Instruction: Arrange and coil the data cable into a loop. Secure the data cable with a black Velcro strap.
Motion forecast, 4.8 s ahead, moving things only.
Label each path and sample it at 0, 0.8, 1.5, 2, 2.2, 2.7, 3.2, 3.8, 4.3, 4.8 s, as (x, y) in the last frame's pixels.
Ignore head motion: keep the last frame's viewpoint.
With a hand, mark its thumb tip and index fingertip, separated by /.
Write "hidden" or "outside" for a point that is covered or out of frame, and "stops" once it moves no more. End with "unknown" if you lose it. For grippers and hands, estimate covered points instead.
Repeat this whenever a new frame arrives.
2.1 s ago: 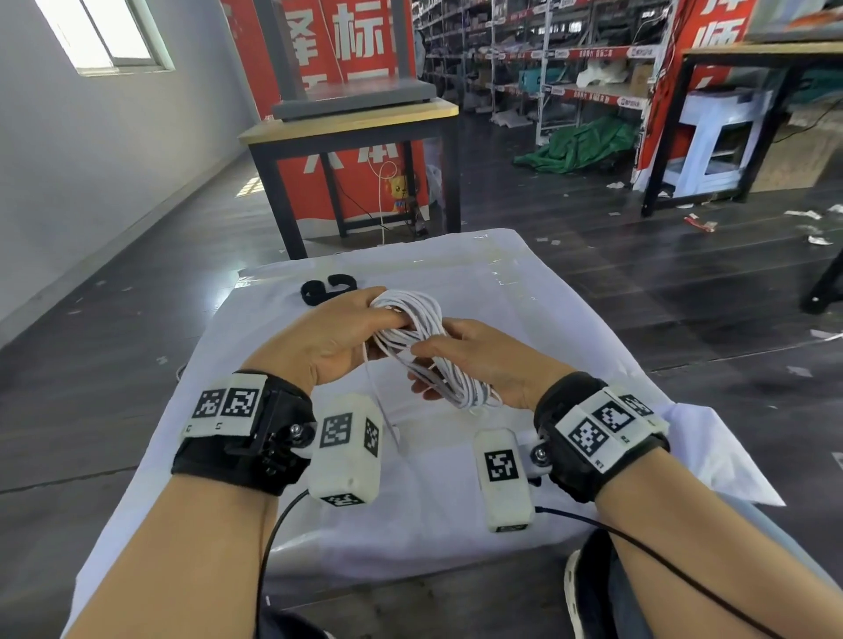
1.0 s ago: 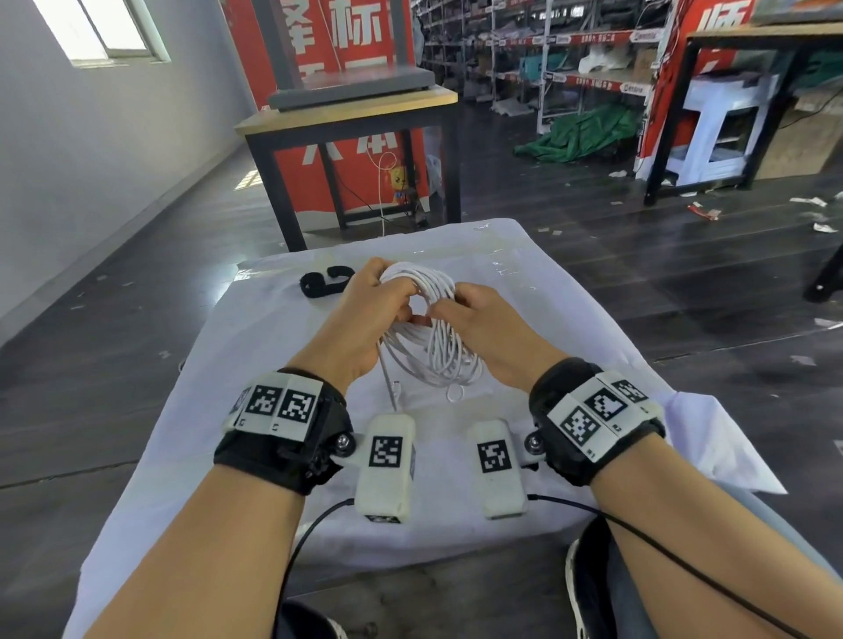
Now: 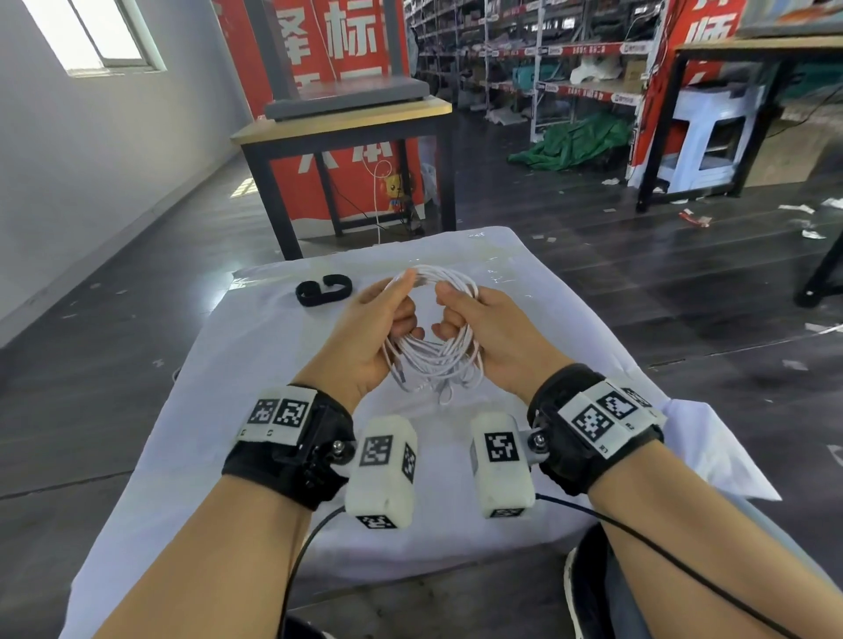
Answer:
white data cable: (433, 329) (427, 357) (429, 345) (436, 318) (450, 308) (445, 301) (450, 315) (446, 329) (476, 321) (456, 317)
black Velcro strap: (323, 290) (323, 290) (323, 290) (323, 290) (345, 284) (355, 298) (366, 309) (389, 317) (402, 252) (339, 329)
left hand: (415, 272)/(428, 284) (425, 255)/(397, 313) (419, 255)/(408, 319) (387, 255)/(397, 280) (350, 294)/(343, 281) (354, 310)/(344, 309) (373, 268)/(390, 264) (411, 286)/(431, 278) (319, 248)/(330, 219) (292, 232)/(315, 239)
right hand: (439, 289)/(441, 306) (425, 296)/(409, 331) (440, 262)/(419, 316) (463, 255)/(456, 287) (477, 252)/(463, 279) (470, 243)/(458, 277) (479, 243)/(458, 290) (437, 260)/(462, 303) (491, 252)/(483, 280) (495, 228)/(455, 291)

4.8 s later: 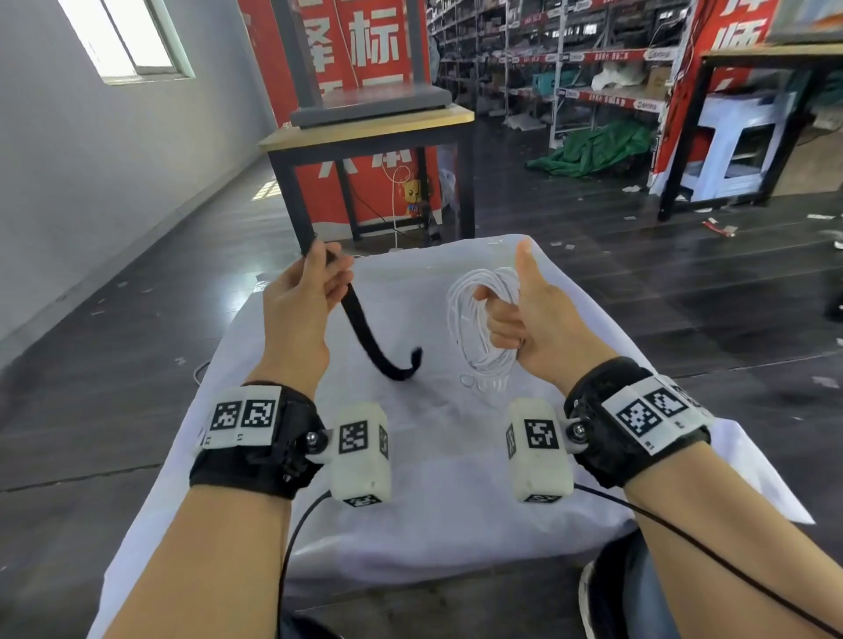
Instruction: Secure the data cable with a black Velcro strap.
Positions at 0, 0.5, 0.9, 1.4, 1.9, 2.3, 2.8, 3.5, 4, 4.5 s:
white data cable: (479, 327) (438, 364) (454, 359) (458, 364) (462, 362) (459, 363) (458, 365) (445, 363) (457, 365) (451, 361)
black Velcro strap: (365, 336) (430, 303) (449, 303) (464, 316) (467, 324) (462, 325) (458, 334) (456, 339) (466, 330) (444, 301)
left hand: (321, 240)/(342, 247) (412, 260)/(425, 260) (460, 283)/(475, 312) (462, 291)/(475, 292) (462, 292)/(471, 289) (471, 318)/(472, 296) (473, 320)/(464, 307) (441, 351)/(463, 296) (478, 320)/(474, 283) (418, 264)/(443, 281)
right hand: (520, 239)/(479, 300) (435, 286)/(447, 351) (469, 256)/(459, 327) (461, 268)/(470, 320) (466, 269)/(484, 315) (460, 272)/(450, 319) (444, 281)/(438, 320) (447, 286)/(470, 319) (450, 286)/(476, 321) (457, 283)/(481, 314)

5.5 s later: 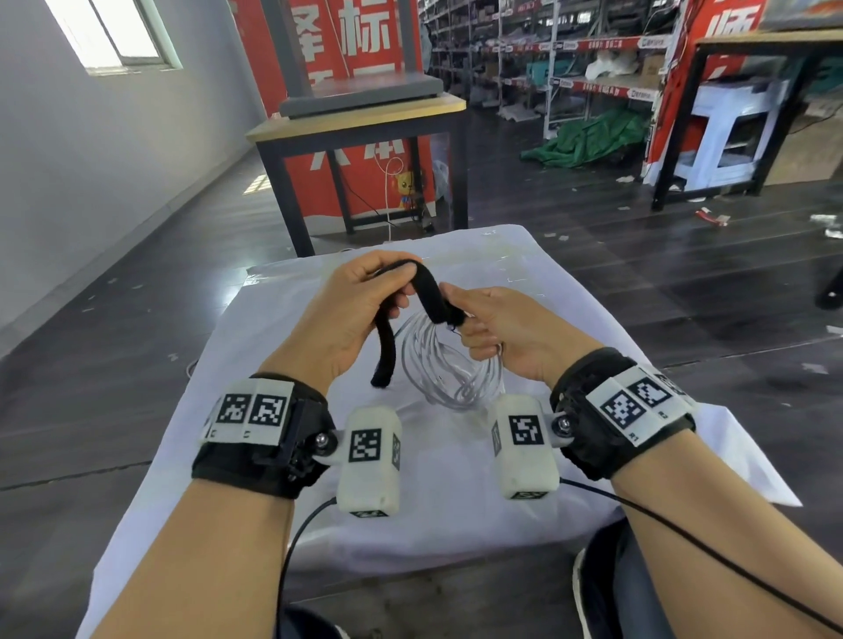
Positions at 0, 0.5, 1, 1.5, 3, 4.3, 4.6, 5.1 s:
white data cable: (448, 360) (460, 360) (433, 367) (436, 360) (438, 352) (437, 353) (434, 357) (437, 367)
black Velcro strap: (419, 279) (440, 343) (398, 286) (431, 315) (451, 315) (409, 297) (426, 297) (406, 299)
left hand: (409, 271)/(423, 264) (468, 373)/(481, 368) (385, 269)/(395, 268) (433, 334)/(442, 341) (458, 331)/(459, 277) (342, 262)/(384, 270) (374, 262)/(407, 272) (382, 266)/(400, 271)
right hand: (439, 282)/(468, 311) (438, 284)/(452, 318) (420, 297)/(439, 320) (426, 283)/(434, 302) (447, 276)/(442, 297) (446, 274)/(452, 299) (444, 280)/(454, 303) (437, 294)/(455, 311)

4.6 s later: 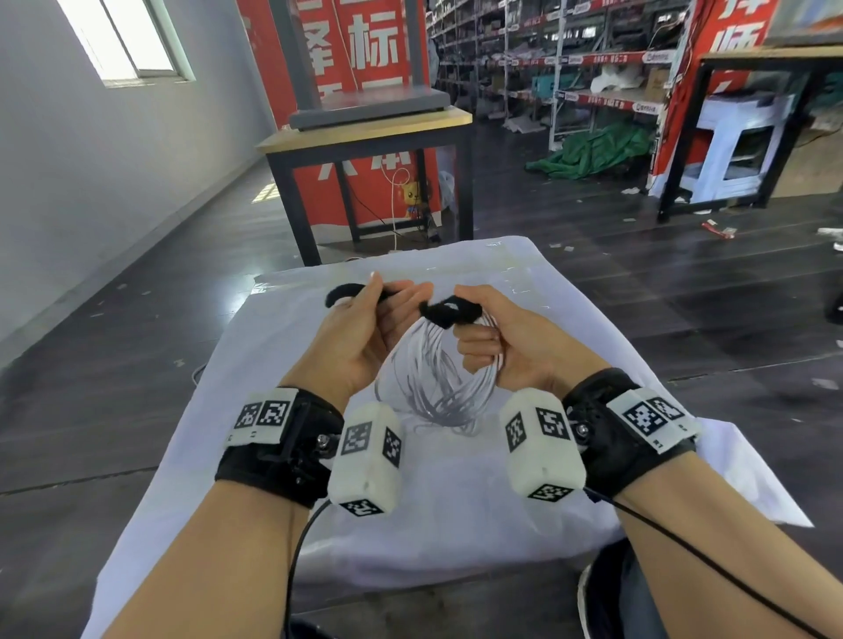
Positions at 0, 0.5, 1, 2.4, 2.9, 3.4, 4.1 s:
black Velcro strap: (432, 310) (412, 311) (441, 315) (454, 329) (464, 337) (464, 334) (466, 328)
left hand: (380, 275)/(413, 284) (388, 278)/(406, 283) (422, 349)/(433, 352) (439, 331)/(449, 308) (447, 330)/(460, 313) (451, 337)/(467, 307) (463, 312)/(466, 309)
right hand: (450, 293)/(459, 316) (442, 307)/(460, 324) (442, 290)/(452, 311) (450, 300)/(433, 321) (445, 292)/(424, 323) (454, 293)/(437, 314) (453, 305)/(441, 316)

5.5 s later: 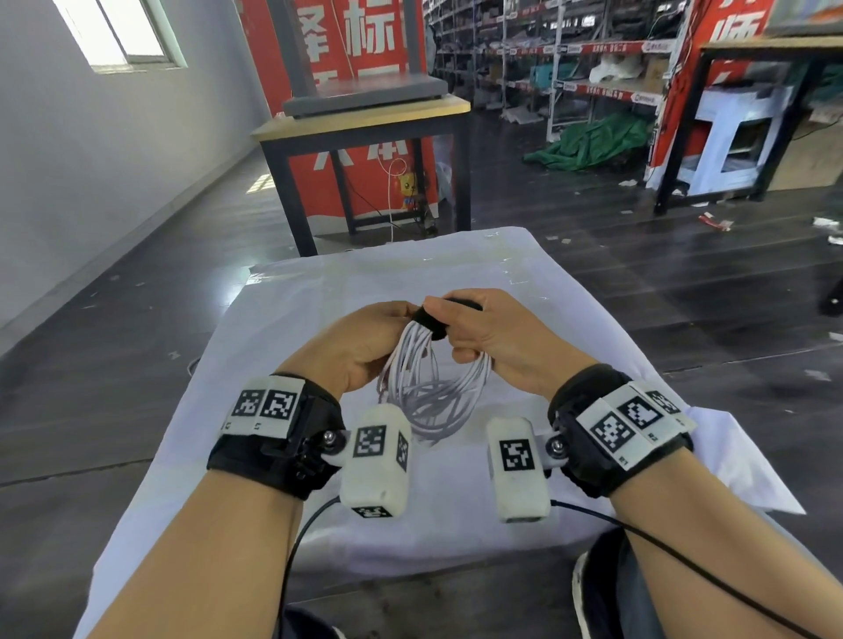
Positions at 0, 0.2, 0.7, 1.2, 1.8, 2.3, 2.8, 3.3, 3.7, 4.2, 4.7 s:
white data cable: (432, 374) (431, 366) (436, 370) (438, 360) (441, 359) (441, 373) (443, 365) (446, 377) (449, 353) (448, 318) (436, 332)
black Velcro strap: (435, 318) (442, 328) (448, 333) (454, 325) (445, 305) (437, 316) (452, 317) (448, 323) (452, 294) (417, 267) (408, 283)
left hand: (436, 323)/(437, 327) (425, 284)/(422, 298) (441, 351)/(447, 311) (468, 328)/(457, 288) (447, 294)/(451, 294) (431, 298)/(424, 290) (452, 293)/(455, 313) (451, 332)/(454, 321) (450, 306)/(455, 298) (416, 277)/(426, 275) (421, 303)/(410, 307)
right hand: (427, 302)/(430, 325) (431, 294)/(446, 322) (438, 292)/(436, 320) (450, 280)/(441, 310) (458, 282)/(446, 307) (442, 291)/(433, 319) (446, 285)/(452, 305) (446, 284)/(453, 309) (457, 283)/(443, 297) (472, 275)/(463, 287) (430, 306)/(435, 316)

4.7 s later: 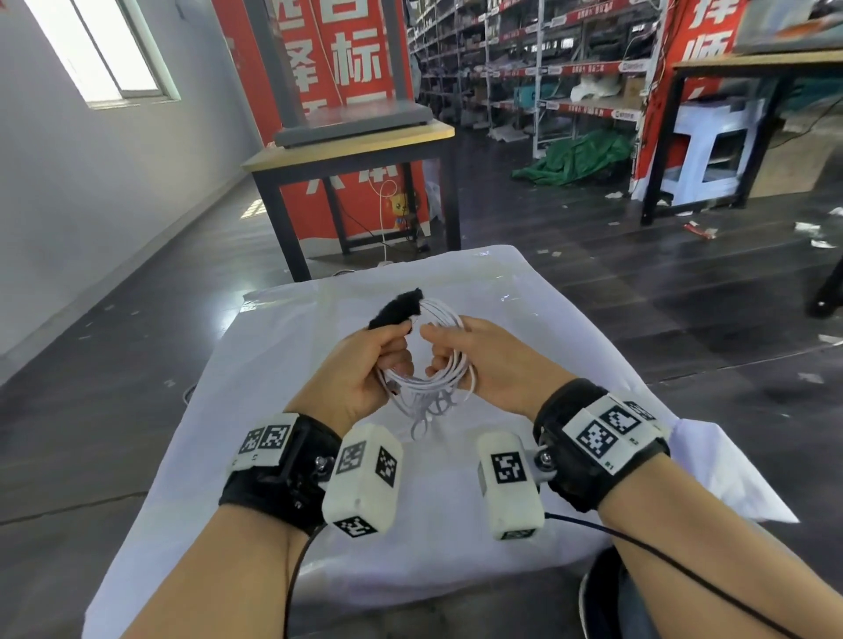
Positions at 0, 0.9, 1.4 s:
white data cable: (425, 356) (350, 347) (357, 330)
black Velcro strap: (396, 310) (314, 322) (325, 330)
left hand: (410, 328)/(400, 332) (303, 302)/(332, 318) (290, 331)/(297, 330)
right hand: (418, 331)/(425, 340) (355, 352)/(357, 351) (342, 319)/(361, 326)

